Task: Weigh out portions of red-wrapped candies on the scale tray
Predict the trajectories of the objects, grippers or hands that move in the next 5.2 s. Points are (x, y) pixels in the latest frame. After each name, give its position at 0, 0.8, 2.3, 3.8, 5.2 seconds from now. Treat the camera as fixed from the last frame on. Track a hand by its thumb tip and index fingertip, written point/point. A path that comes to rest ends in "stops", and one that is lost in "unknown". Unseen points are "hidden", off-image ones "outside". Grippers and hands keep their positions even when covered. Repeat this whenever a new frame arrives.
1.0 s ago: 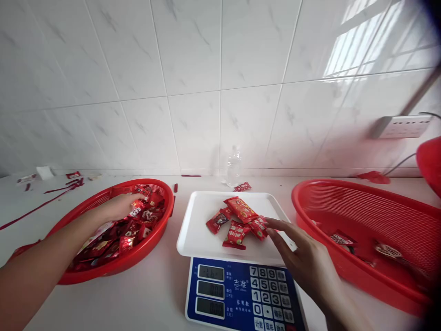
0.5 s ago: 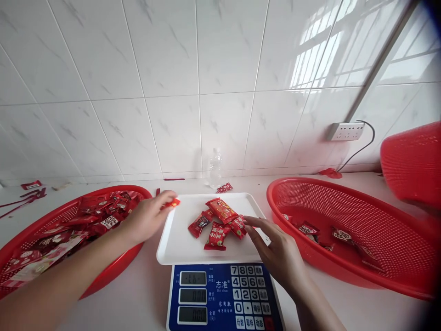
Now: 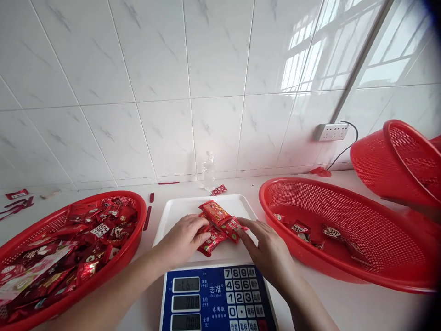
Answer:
left hand: (209, 231)/(214, 228) (156, 244)/(150, 224) (157, 245)/(162, 225) (159, 243)/(166, 231) (159, 243)/(167, 232)
right hand: (240, 228)/(235, 222) (287, 250)/(288, 233) (272, 266)/(264, 256) (226, 234)/(222, 224) (215, 256)/(206, 240)

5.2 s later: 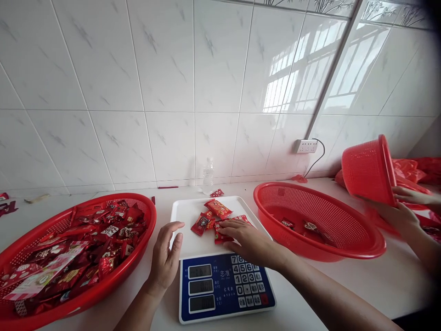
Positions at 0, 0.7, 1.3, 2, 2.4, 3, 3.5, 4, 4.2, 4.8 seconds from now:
right hand: (225, 245)/(215, 233) (233, 222)/(227, 216) (217, 210)/(219, 206) (219, 210)/(219, 206) (199, 230)/(197, 213) (202, 234)/(198, 224) (241, 225)/(232, 212) (235, 227)/(233, 216) (232, 225)/(231, 214) (232, 230)/(225, 213)

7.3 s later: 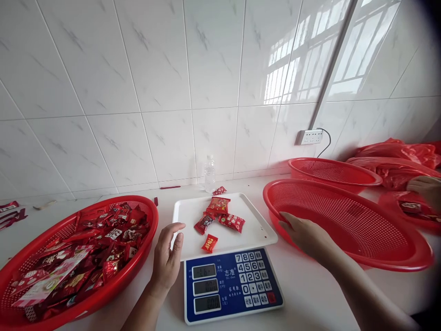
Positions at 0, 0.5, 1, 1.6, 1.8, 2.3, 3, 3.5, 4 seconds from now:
large red and gold snack packet: (218, 205) (218, 205) (218, 205) (218, 205) (218, 205) (216, 205) (310, 230) stops
dark red candy packet: (204, 222) (204, 222) (204, 222) (204, 222) (204, 222) (204, 222) (204, 222) (209, 215) hidden
red patterned candy packet: (233, 222) (230, 221) (260, 222) (326, 224) stops
right hand: (281, 219)/(278, 219) (235, 231)/(228, 219) (255, 215)/(248, 204) (235, 235)/(229, 234) (270, 204)/(266, 199) (224, 211)/(220, 209) (222, 227)/(215, 209) (212, 218)/(214, 216) (268, 210)/(268, 201)

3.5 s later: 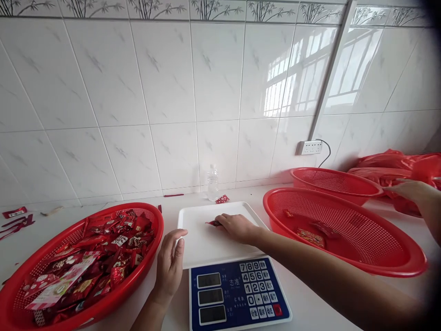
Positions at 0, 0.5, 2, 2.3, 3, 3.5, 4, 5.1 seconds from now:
dark red candy packet: (214, 222) hidden (291, 218) stops
dark red candy with white label: hidden hidden (156, 212) (210, 212) (225, 230) (225, 230) (225, 230) (243, 229)
small orange-red candy packet: hidden hidden (146, 227) (212, 236) (245, 248) (245, 248) (245, 248) (252, 239)
small red and white candy: hidden hidden hidden hidden hidden hidden (127, 228) (193, 224)
left hand: (180, 240)/(187, 234) (181, 239)/(187, 235) (161, 210)/(156, 214) (211, 217)/(211, 213) (176, 221)/(177, 215) (147, 250)/(136, 241) (134, 234)/(134, 228) (253, 243)/(239, 221)
right hand: (216, 226)/(218, 224) (271, 219)/(271, 211) (262, 249)/(255, 247) (259, 246)/(253, 244) (260, 244)/(255, 243) stops

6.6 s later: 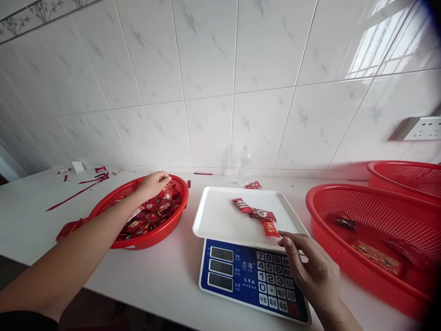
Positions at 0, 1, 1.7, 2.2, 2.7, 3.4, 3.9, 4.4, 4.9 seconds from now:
large dark red packet with gold lettering: (165, 188) hidden (234, 223) stops
small shiny red candy: hidden hidden hidden hidden hidden (167, 198) (235, 202) (236, 204) (237, 207)
left hand: (172, 178)/(170, 183) (267, 221)/(258, 202) (229, 192)/(226, 181) (167, 217)/(172, 208) (169, 208)/(160, 211) (170, 202)/(169, 201) (232, 205)/(239, 199) (252, 208)/(250, 196) (261, 218)/(258, 204)

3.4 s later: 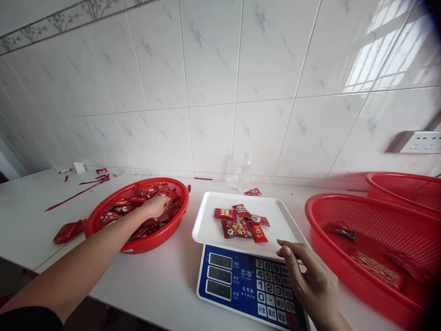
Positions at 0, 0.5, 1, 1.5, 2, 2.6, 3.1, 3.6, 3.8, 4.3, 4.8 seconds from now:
small shiny red candy: (167, 201) (235, 208) (236, 211) (237, 213) (238, 215) (238, 215) (238, 215) (238, 215) (238, 215) (239, 214) (242, 212)
left hand: (171, 206)/(170, 205) (232, 211)/(239, 206) (253, 215)/(250, 203) (261, 225)/(259, 211) (188, 231)/(186, 222) (186, 236)/(185, 227) (186, 242)/(187, 230) (212, 239)/(216, 232) (233, 228)/(238, 228) (236, 225)/(242, 219) (245, 215)/(249, 205)
right hand: (286, 250)/(278, 247) (286, 248)/(278, 244) (287, 248)/(280, 245) (286, 249)/(279, 244) (299, 254)/(290, 248) (340, 302)/(323, 289) (326, 295)/(315, 284) (306, 255)/(299, 250) (264, 230)/(258, 222) (259, 230)/(254, 228) (250, 216)/(247, 214)

